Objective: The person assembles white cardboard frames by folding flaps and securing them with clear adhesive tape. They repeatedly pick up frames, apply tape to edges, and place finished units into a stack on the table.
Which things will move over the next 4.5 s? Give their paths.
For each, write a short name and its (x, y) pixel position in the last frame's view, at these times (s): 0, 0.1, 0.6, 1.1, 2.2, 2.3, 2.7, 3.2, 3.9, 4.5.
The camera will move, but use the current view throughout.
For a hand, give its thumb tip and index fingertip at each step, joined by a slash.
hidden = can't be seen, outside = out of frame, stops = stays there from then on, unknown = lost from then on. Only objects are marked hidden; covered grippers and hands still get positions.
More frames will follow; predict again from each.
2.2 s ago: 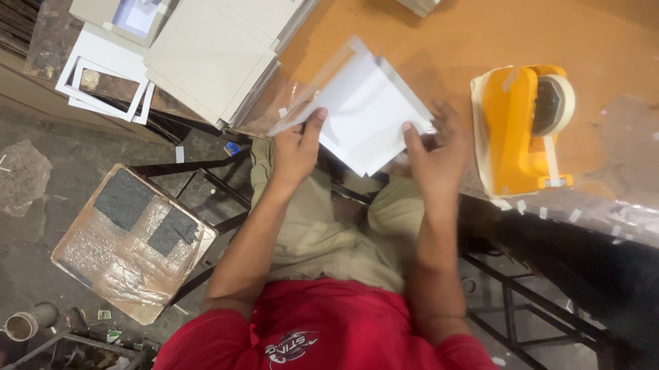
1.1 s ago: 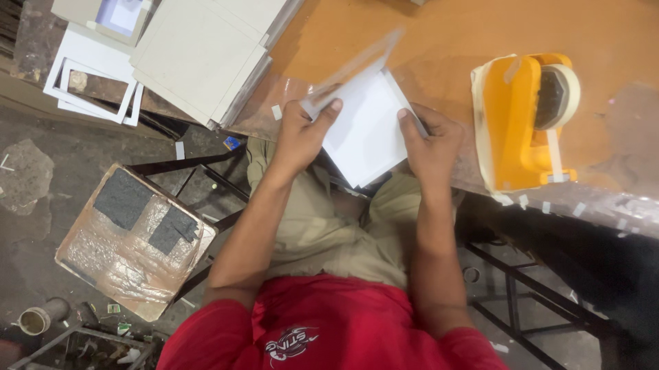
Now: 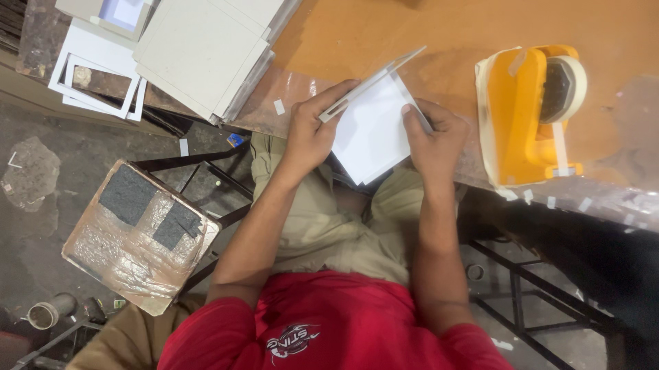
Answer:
white and grey cardboard box blank with window: (371, 120) (371, 120) (365, 121) (363, 118) (387, 120) (390, 120) (395, 120) (393, 118) (391, 122) (392, 124)
left hand: (342, 108)/(354, 81) (342, 105)/(353, 81) (342, 97)/(346, 83) (334, 94)/(334, 91) (361, 95)/(362, 92) (361, 98)/(362, 93) (365, 96)/(365, 92) (364, 95)/(365, 93) (362, 96)/(364, 92) (361, 99)/(363, 96)
right hand: (409, 108)/(411, 100) (407, 109)/(412, 100) (401, 112)/(404, 102) (400, 114)/(403, 102) (586, 180)/(582, 177) (592, 180)/(585, 175) (592, 210)/(582, 210) (594, 208)/outside (588, 189)/outside (576, 210)/(618, 207)

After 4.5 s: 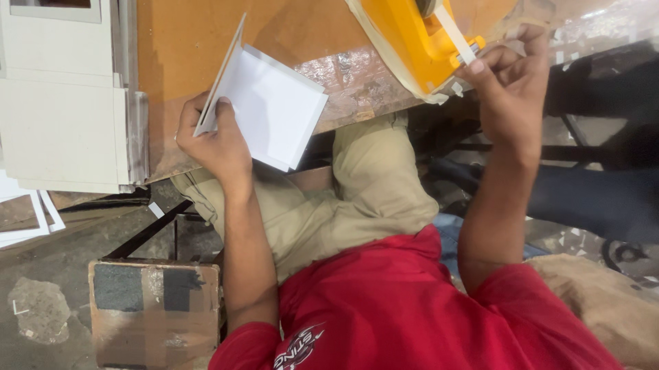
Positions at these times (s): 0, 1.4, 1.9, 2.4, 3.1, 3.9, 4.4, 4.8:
white and grey cardboard box blank with window: (268, 102) (190, 94) (200, 88) (191, 107) (184, 98) (188, 97) (189, 93) (251, 88)
short strip of tape: hidden (382, 30) (362, 4) (346, 4) hidden hidden hidden hidden
short strip of tape: (468, 58) (336, 95) (332, 94) (320, 99) (302, 101) (300, 87) (292, 85) hidden
left hand: (222, 101)/(220, 98) (266, 75)/(274, 62) (288, 98)/(281, 108) (273, 95)/(270, 99) (269, 89)/(262, 105) (274, 99)/(267, 107) (278, 102)/(268, 109) (229, 72)/(232, 53)
right hand: (476, 65)/(510, 35) (343, 102)/(389, 35) (336, 86)/(373, 5) (326, 86)/(357, 3) (309, 82)/outside (311, 84)/outside (303, 88)/outside (332, 28)/outside

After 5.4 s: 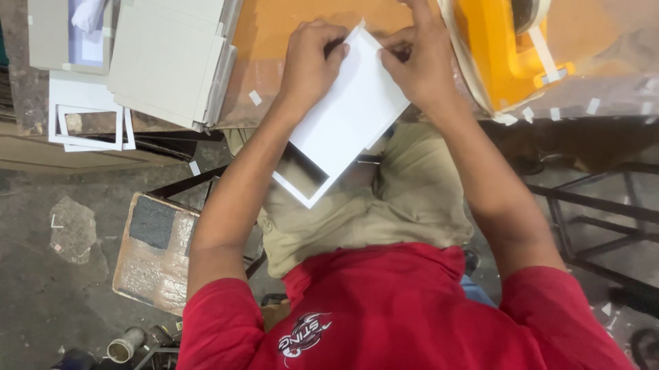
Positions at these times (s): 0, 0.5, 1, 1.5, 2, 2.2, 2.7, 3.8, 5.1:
white and grey cardboard box blank with window: (342, 118) (336, 116) (341, 115) (350, 107) (357, 103) (360, 101) (360, 100) (371, 89) (380, 106)
left hand: (345, 45)/(347, 36) (347, 44)/(352, 32) (346, 49)/(348, 30) (345, 33)/(341, 16) (338, 29)/(337, 11) (338, 28)/(334, 10) (341, 22)/(340, 3) (333, 4)/outside (392, 17)/(395, 11)
right hand: (383, 53)/outside (378, 48)/(394, 11) (375, 42)/(383, 19) (372, 24)/outside (369, 15)/outside (367, 15)/outside (369, 13)/outside outside (405, 10)/outside

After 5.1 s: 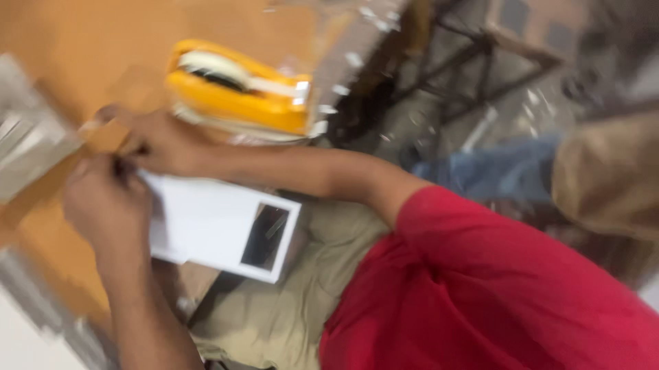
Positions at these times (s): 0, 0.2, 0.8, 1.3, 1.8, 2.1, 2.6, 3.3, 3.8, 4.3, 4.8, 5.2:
white and grey cardboard box blank with window: (206, 221) (213, 226) (218, 225) (200, 219) (165, 222) (145, 240) (104, 264) (122, 256) (128, 251) (132, 250) (146, 236) (144, 239)
short strip of tape: (90, 126) (99, 124) (105, 126) (78, 125) (85, 128) (97, 140) (113, 152) (122, 145) (137, 161) (142, 164) (142, 169) (139, 175)
left hand: (129, 175)/(127, 169) (131, 178)/(129, 173) (133, 182)/(131, 169) (107, 163)/(98, 163) (76, 183)/(33, 159) (59, 185)/(44, 174) (94, 210)/(87, 213) (109, 199)/(94, 211) (117, 204)/(103, 207) (124, 204)/(106, 209) (127, 202)/(112, 206) (125, 208)/(116, 213)
right hand: (131, 162)/(103, 118) (133, 162)/(103, 115) (137, 161)/(109, 117) (104, 155)/(89, 112) (99, 137)/(92, 126) (92, 145)/(60, 98) (123, 159)/(88, 104) (138, 140)/(98, 105) (139, 151)/(103, 136) (145, 153)/(109, 135) (145, 157)/(116, 133) (139, 170)/(112, 141)

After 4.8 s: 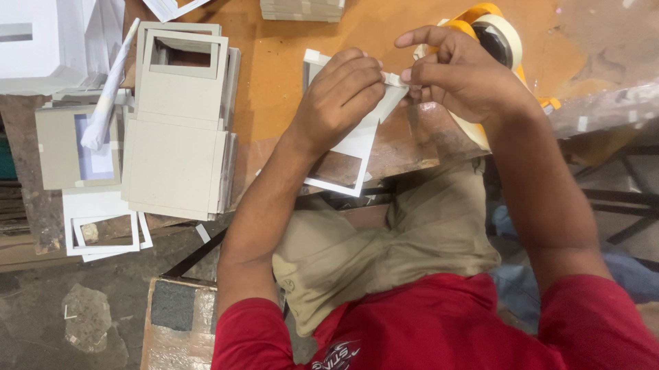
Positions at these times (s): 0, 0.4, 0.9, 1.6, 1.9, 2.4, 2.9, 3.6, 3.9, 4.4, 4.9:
white and grey cardboard box blank with window: (355, 123) (356, 124) (354, 126) (365, 147) (367, 150) (373, 153) (375, 154) (377, 143) (366, 133) (375, 131) (374, 129)
left hand: (383, 91)/(379, 84) (382, 92)/(380, 90) (377, 78)/(370, 76) (354, 57)/(349, 51) (350, 63)/(350, 61) (350, 73)/(355, 63) (341, 76)/(347, 69) (343, 78)/(345, 73) (335, 71)/(343, 66) stops
right hand: (411, 73)/(401, 43) (400, 78)/(396, 45) (425, 31)/(432, 29) (368, 81)/(368, 70) (367, 82)/(371, 73) (365, 87)/(367, 79) (362, 92)/(358, 82) (351, 83)/(358, 79) (401, 109)/(403, 100) (539, 111)/(535, 108) (551, 135)/(546, 140)

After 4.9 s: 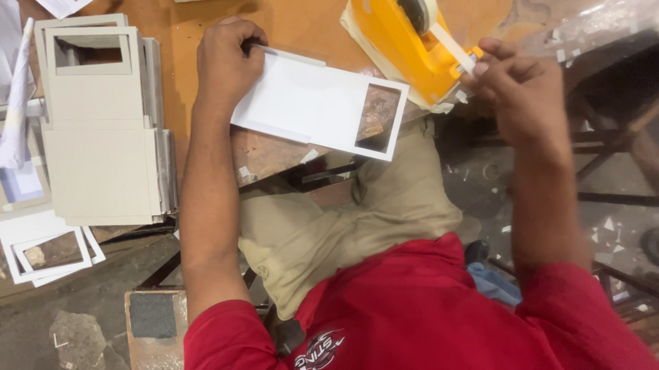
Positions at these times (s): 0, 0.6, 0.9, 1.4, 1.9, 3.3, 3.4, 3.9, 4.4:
white and grey cardboard box blank with window: (314, 103) (315, 104) (318, 103) (316, 96) (309, 99) (257, 75) (248, 88) (286, 97) (282, 95)
short strip of tape: (470, 67) hidden hidden hidden (452, 99) (373, 48) (392, 49) (317, 62) (295, 63)
left hand: (253, 46)/(261, 41) (256, 45)/(265, 40) (257, 46)/(265, 40) (256, 40)/(264, 34) (284, 60)/(279, 54) (232, 20)/outside (237, 33)/(236, 8) (274, 77)/(277, 56) (292, 89)/(269, 60)
right hand: (483, 74)/(479, 80) (474, 94)/(481, 82) (513, 76)/(497, 84) (509, 73)/(514, 72) (411, 139)/(451, 105) (368, 97)/(372, 45) (387, 91)/(388, 52) (328, 60)/(319, 65) (304, 54)/(311, 63)

